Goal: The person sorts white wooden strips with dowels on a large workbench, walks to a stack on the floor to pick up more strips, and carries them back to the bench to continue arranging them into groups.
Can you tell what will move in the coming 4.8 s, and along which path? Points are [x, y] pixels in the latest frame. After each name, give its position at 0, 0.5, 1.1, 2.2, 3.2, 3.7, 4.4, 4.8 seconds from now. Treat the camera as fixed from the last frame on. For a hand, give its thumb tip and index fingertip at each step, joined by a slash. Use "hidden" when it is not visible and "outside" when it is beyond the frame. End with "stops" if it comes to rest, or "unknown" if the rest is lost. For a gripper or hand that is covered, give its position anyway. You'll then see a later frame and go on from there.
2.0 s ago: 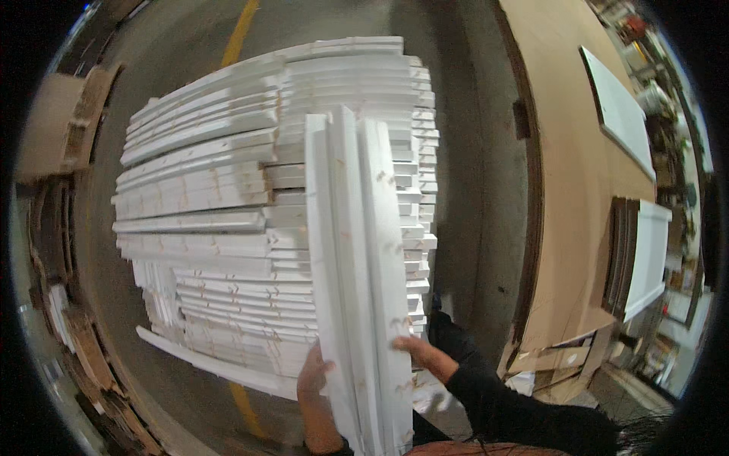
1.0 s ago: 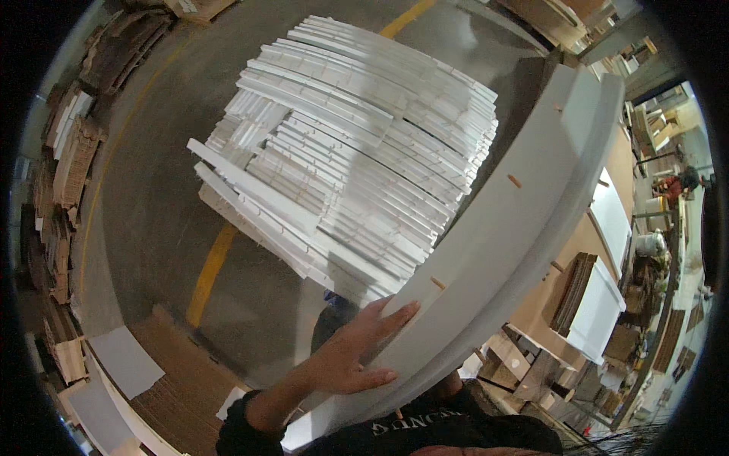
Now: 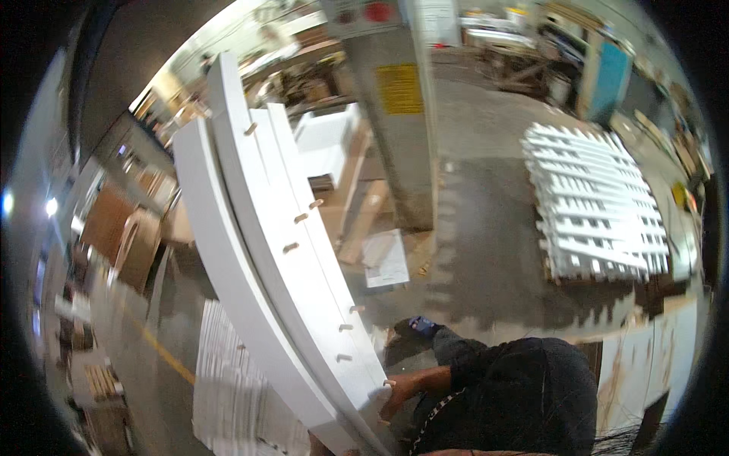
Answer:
bundle of white doweled strips: [290, 274] [505, 180] [614, 151] [536, 36] [435, 5] [381, 12] [320, 32] [292, 43]
left hand: [343, 412]/[310, 387] [435, 332]/[413, 297] [571, 166]/[571, 149] [509, 41]/[508, 37] [426, 17]/[422, 15] [384, 22]/[379, 25] [321, 40]/[316, 43] [293, 46]/[290, 50]
right hand: [378, 417]/[364, 410] [486, 341]/[473, 327] [559, 217]/[555, 204] [524, 80]/[520, 79] [436, 32]/[434, 33] [392, 31]/[388, 33] [329, 44]/[326, 47] [303, 58]/[301, 56]

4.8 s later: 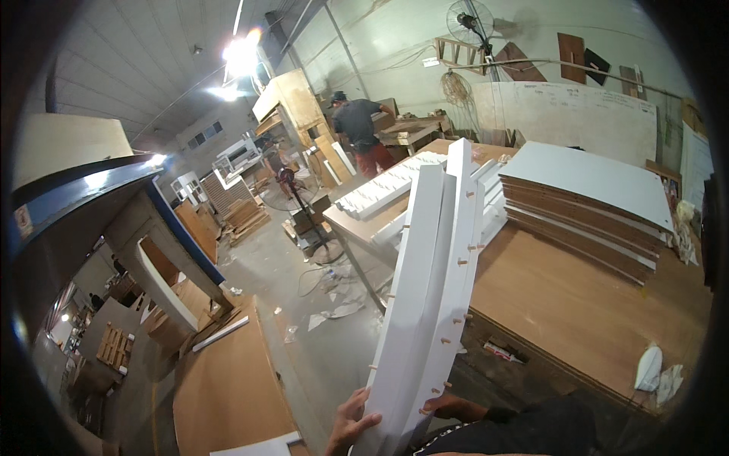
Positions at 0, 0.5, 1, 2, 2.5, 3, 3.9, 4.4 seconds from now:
bundle of white doweled strips: [427, 296] [411, 259] [409, 234] [404, 201] stops
left hand: [380, 417]/[376, 388] [333, 305]/[342, 291] [342, 252]/[353, 245] [380, 189]/[389, 190] [390, 184]/[395, 188] [389, 179]/[398, 179] [387, 188]/[391, 182] [381, 185]/[385, 179]
right hand: [421, 410]/[415, 406] [375, 322]/[374, 312] [367, 263]/[369, 257] [393, 197]/[393, 198] [398, 182]/[398, 184] [401, 180]/[402, 185] [402, 181]/[413, 192] [403, 179]/[420, 192]

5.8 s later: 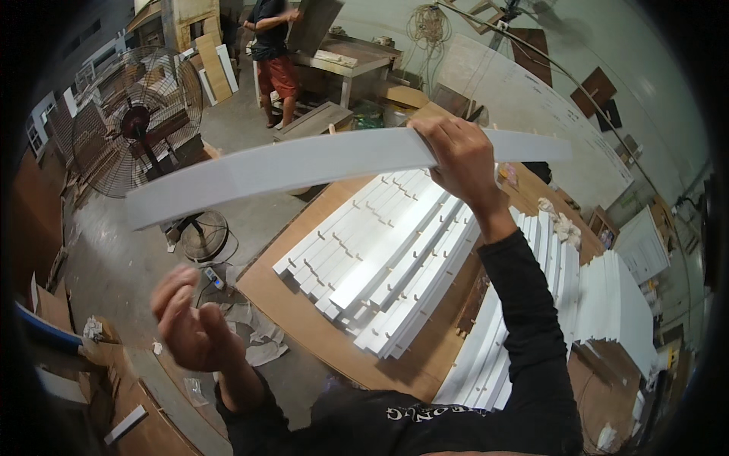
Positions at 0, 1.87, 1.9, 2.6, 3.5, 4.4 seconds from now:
white doweled strip: [353, 153] [394, 204] stops
brown wooden stick: [472, 302] [472, 302] [472, 302] [472, 302] [535, 281] [540, 294]
left hand: [209, 302]/[183, 286] [309, 240]/[296, 241] [307, 235]/[294, 233] [302, 256]/[283, 257] [309, 250]/[289, 251] [295, 248]/[281, 246]
right hand: [433, 146]/[416, 122] [466, 265]/[467, 267] [461, 268]/[464, 271] [456, 304]/[477, 287] [553, 305]/[553, 296] [559, 340]/[565, 325]

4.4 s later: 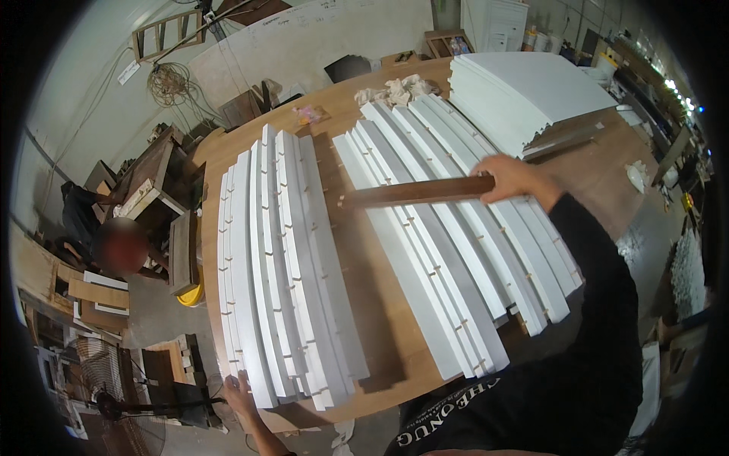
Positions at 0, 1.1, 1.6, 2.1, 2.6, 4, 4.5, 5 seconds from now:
brown wooden stick: [417, 192] [389, 256] [384, 256] [363, 229] [363, 229] hidden hidden hidden
left hand: [241, 374]/[236, 380] [240, 365]/[237, 371] [267, 355]/[240, 341] [327, 332]/[302, 316] [286, 321]/[271, 323] [409, 349]/[384, 327] [323, 342]/[289, 331] [302, 326]/[301, 327]
right hand: [486, 201]/[478, 179] [384, 291]/[390, 272] [385, 292]/[389, 272] [373, 285]/[379, 268] [379, 280]/[381, 274] [373, 287]/[384, 268] stops

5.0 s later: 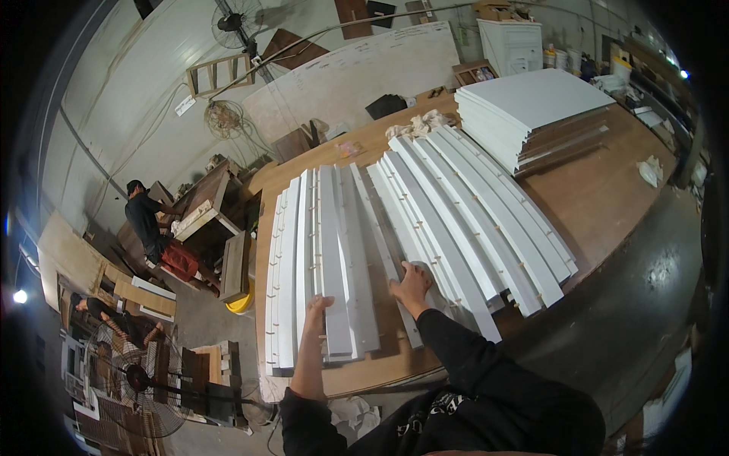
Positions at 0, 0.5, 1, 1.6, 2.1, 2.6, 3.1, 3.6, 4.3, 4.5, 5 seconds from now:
white doweled strip: [333, 256] [358, 248] [374, 255] [374, 254] [378, 252] [382, 259] [382, 259] [382, 259] hidden hidden hidden
left hand: [329, 299]/[329, 302] [359, 308]/[363, 300] [385, 311]/[387, 308] [403, 327]/[377, 303] [409, 324]/[385, 305] [375, 337]/[350, 322] [380, 355]/[382, 359] [596, 357]/[603, 344] [668, 286]/[668, 284] [697, 274]/[698, 271] unknown
right hand: [392, 281]/[405, 263] [398, 278]/[410, 260] [396, 280]/[405, 261] [393, 280]/[404, 263] [396, 276]/[407, 262] [398, 276]/[410, 260] [446, 348]/[445, 345] [592, 392]/[596, 390] [684, 315]/[684, 317] unknown

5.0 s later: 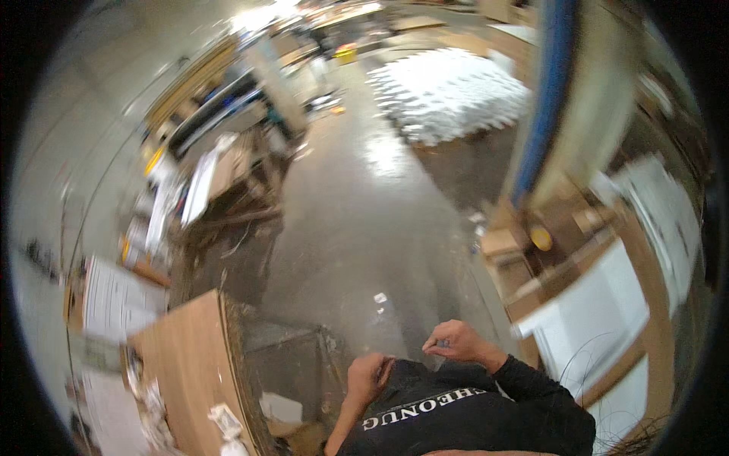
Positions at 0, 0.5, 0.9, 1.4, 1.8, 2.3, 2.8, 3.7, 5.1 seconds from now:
left hand: [392, 362]/[391, 358] [293, 234]/[291, 235] [245, 213]/[248, 215] [191, 233]/[191, 236] [156, 253]/[157, 256] [139, 280]/[140, 282] [119, 312]/[119, 313] [118, 384]/[118, 385] outside
right hand: [429, 352]/[430, 347] [288, 234]/[290, 229] [243, 208]/[245, 206] [189, 229]/[187, 228] [156, 253]/[155, 253] [136, 277]/[137, 277] [116, 310]/[116, 310] [116, 382]/[118, 382] outside

